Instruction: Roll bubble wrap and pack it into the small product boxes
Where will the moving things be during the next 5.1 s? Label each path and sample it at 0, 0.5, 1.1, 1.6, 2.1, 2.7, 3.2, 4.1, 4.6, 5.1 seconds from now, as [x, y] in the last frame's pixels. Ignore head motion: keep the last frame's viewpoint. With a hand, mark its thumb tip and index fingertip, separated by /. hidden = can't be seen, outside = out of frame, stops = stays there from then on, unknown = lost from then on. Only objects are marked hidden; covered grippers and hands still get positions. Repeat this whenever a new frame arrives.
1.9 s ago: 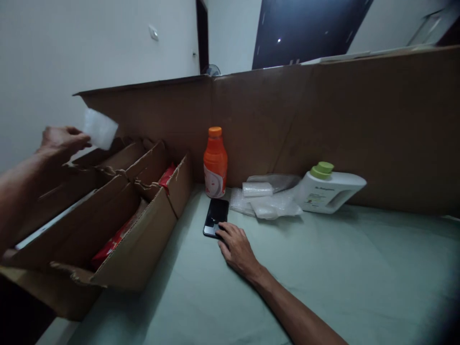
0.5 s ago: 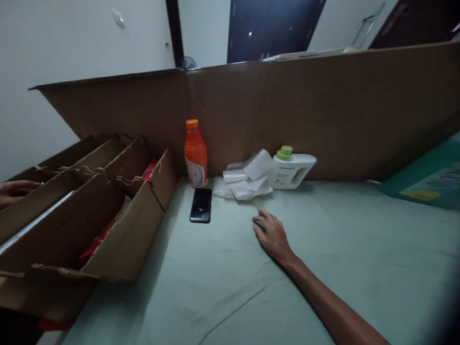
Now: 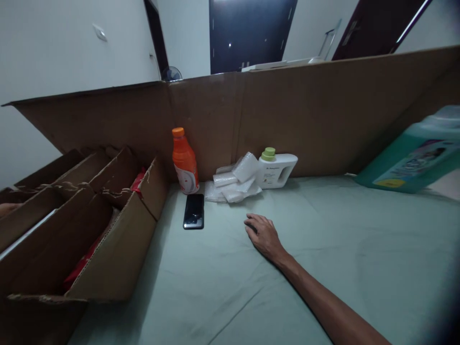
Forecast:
wide bubble wrap sheet: [246, 167] [246, 167] [246, 167] [240, 169] [279, 167] [299, 336] outside outside stops
long bubble wrap strip: hidden [142, 222] [226, 187] [223, 189] stops
small cardboard box with red and white packets: [90, 249] [90, 249] [90, 249] [90, 249] [90, 249] [90, 249] [90, 249] [90, 249] [108, 267] [212, 288]
right hand: [248, 227]/[243, 225] [241, 230]/[235, 209] [230, 192]/[227, 178] [234, 171]/[236, 156] [293, 162]/[288, 165] [326, 339]/[300, 288] outside [184, 251]/[170, 227] [128, 264]/[129, 262] [297, 324]/[286, 299]

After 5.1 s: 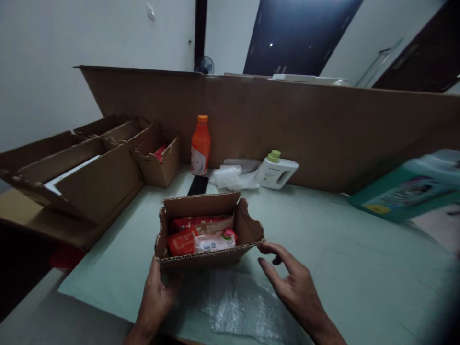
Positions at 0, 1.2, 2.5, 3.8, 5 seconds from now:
wide bubble wrap sheet: [246, 307] [246, 307] [246, 286] [243, 286] [245, 296]
small cardboard box with red and white packets: [205, 235] [255, 193] stops
left hand: [178, 267]/[166, 246] [228, 219]/[222, 197] [224, 279]/[229, 254] [213, 290]/[218, 274] [240, 248]/[250, 242]
right hand: [258, 261]/[255, 245] [276, 226]/[275, 216] [273, 289]/[269, 265] [290, 305]/[286, 281] [264, 344]/[250, 322]

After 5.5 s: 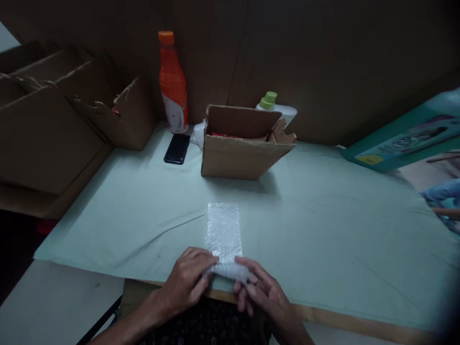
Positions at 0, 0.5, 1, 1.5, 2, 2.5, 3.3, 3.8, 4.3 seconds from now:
wide bubble wrap sheet: [224, 241] [225, 227] [230, 240] [237, 260] [265, 232] [275, 124] hidden hidden [189, 176]
small cardboard box with red and white packets: [242, 145] [242, 145] [242, 145] [242, 145] [249, 146] [247, 144] [245, 144] [243, 147] [194, 166]
left hand: [207, 271]/[221, 259] [211, 252]/[213, 226] [215, 232]/[218, 215] [222, 260]/[227, 225] [225, 156]/[236, 134] [218, 158]/[229, 156] [222, 139]/[229, 126] [217, 157]/[200, 136] [168, 194]/[159, 181]
right hand: [247, 279]/[237, 258] [230, 257]/[218, 246] [234, 241]/[236, 222] [239, 264]/[238, 229] [265, 231]/[268, 230] [280, 129]/[278, 127] [232, 144]/[227, 151] [264, 164]/[270, 151] [232, 194]/[233, 185]

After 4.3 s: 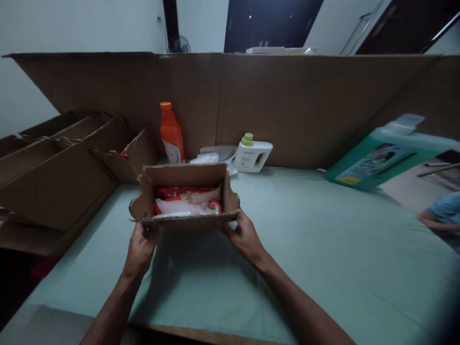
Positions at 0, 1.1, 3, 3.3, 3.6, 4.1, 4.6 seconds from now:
small cardboard box with red and white packets: [187, 199] [385, 218] hidden hidden [360, 196] stops
small cardboard box with red snack bags: [126, 151] [126, 151] [112, 206] [133, 217] [157, 229] [246, 206] [247, 209]
left hand: [165, 225]/[157, 213] [218, 253]/[213, 230] [87, 233]/[86, 228] unknown
right hand: [221, 222]/[222, 214] [370, 238]/[400, 227] [230, 252]/[222, 242] [169, 249]/[162, 222] [201, 251]/[192, 230] [263, 237]/[265, 229] [261, 234]/[262, 233]

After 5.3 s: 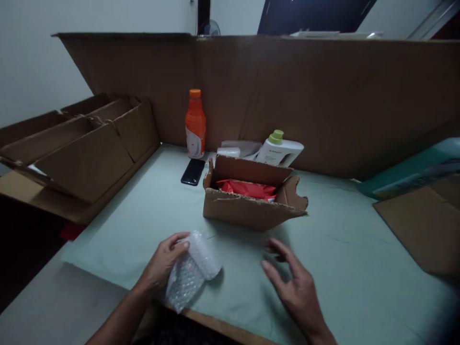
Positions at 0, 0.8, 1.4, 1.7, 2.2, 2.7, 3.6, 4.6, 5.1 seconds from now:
long bubble wrap strip: [193, 268] [232, 270] [238, 263] [238, 263] [238, 263] [242, 264] [238, 324] [234, 265] [232, 264]
left hand: [192, 241]/[191, 235] [199, 265]/[203, 237] [191, 225]/[190, 202] [211, 223]/[210, 211] [211, 230]/[209, 205] [196, 264]/[203, 246] [216, 268]/[238, 251] [215, 302]/[220, 268] [218, 294]/[225, 268]
right hand: [259, 261]/[263, 237] [259, 279]/[263, 264] [298, 259]/[304, 245] [272, 235]/[272, 229] [269, 241]/[276, 220] [304, 284]/[303, 270] outside [240, 299]/[232, 290] [241, 296]/[230, 282]

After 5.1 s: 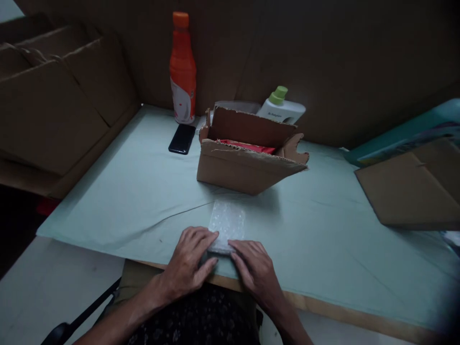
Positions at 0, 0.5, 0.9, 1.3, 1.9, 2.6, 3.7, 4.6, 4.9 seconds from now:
long bubble wrap strip: [226, 228] [228, 229] [231, 253] [286, 216] [214, 159] hidden [204, 189] hidden hidden
small cardboard box with red snack bags: [246, 155] [246, 155] [246, 155] [246, 155] [252, 159] [255, 163] [245, 194] [402, 241] outside
left hand: [212, 254]/[220, 232] [212, 236]/[206, 212] [223, 258]/[221, 215] [212, 163]/[222, 145] [207, 169]/[219, 163] [227, 181]/[219, 155] [211, 217]/[204, 195] [225, 236]/[230, 224] [220, 242]/[231, 229]
right hand: [234, 254]/[224, 243] [233, 242]/[229, 230] [231, 260]/[229, 230] [300, 217]/[292, 203] [223, 155]/[208, 161] [271, 190]/[276, 181] unknown

